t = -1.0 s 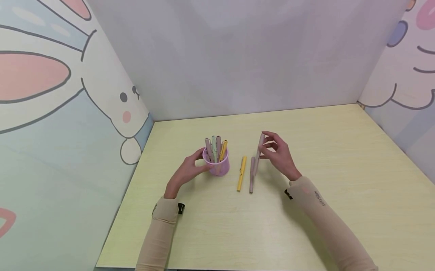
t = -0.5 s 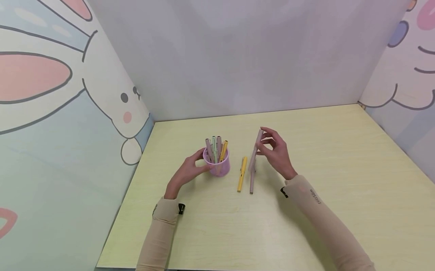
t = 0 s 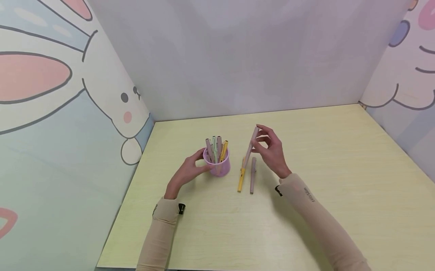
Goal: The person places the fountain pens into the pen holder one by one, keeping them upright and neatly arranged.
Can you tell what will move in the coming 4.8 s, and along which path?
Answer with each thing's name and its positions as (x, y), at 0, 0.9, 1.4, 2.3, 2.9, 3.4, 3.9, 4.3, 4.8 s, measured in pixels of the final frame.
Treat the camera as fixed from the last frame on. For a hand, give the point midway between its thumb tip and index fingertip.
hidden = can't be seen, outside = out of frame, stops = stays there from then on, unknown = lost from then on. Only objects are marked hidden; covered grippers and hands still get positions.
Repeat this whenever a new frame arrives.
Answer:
mauve fountain pen: (251, 147) (242, 142) (237, 140) (233, 140) (229, 143) (226, 146) (225, 156) stops
right hand: (256, 134) (247, 129) (244, 126) (239, 128) (235, 131) (230, 135) (236, 136) (243, 137) (251, 139)

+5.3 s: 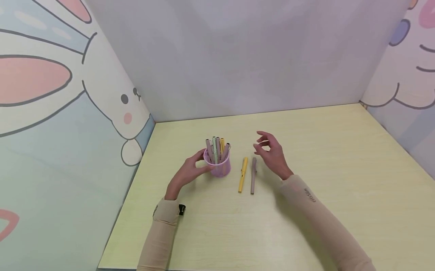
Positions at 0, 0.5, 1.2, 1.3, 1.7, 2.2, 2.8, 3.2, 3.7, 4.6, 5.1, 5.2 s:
right hand: (257, 139) (260, 142) (262, 149) (261, 150) (260, 155) (258, 159) (255, 162) (253, 163) (253, 164) (255, 164) stops

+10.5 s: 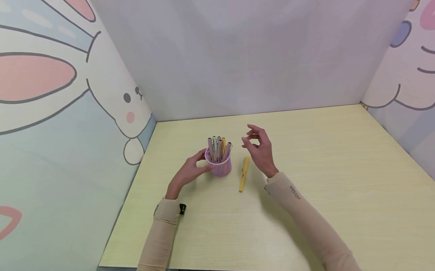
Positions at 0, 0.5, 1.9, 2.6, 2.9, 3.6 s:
right hand: (246, 133) (255, 133) (261, 149) (256, 155) (253, 157) (250, 160)

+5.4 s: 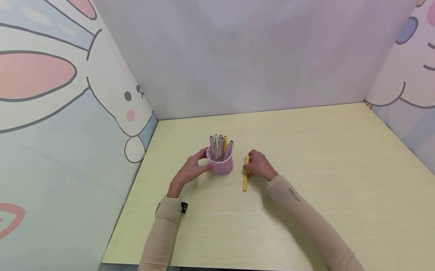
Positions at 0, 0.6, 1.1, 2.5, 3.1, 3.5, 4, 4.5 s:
yellow fountain pen: (246, 173) (248, 172) (247, 167) (243, 149) (239, 146) (236, 143) (234, 140) hidden
right hand: (246, 164) (248, 161) (249, 155) (246, 137) (243, 133) (241, 131) (239, 128) unknown

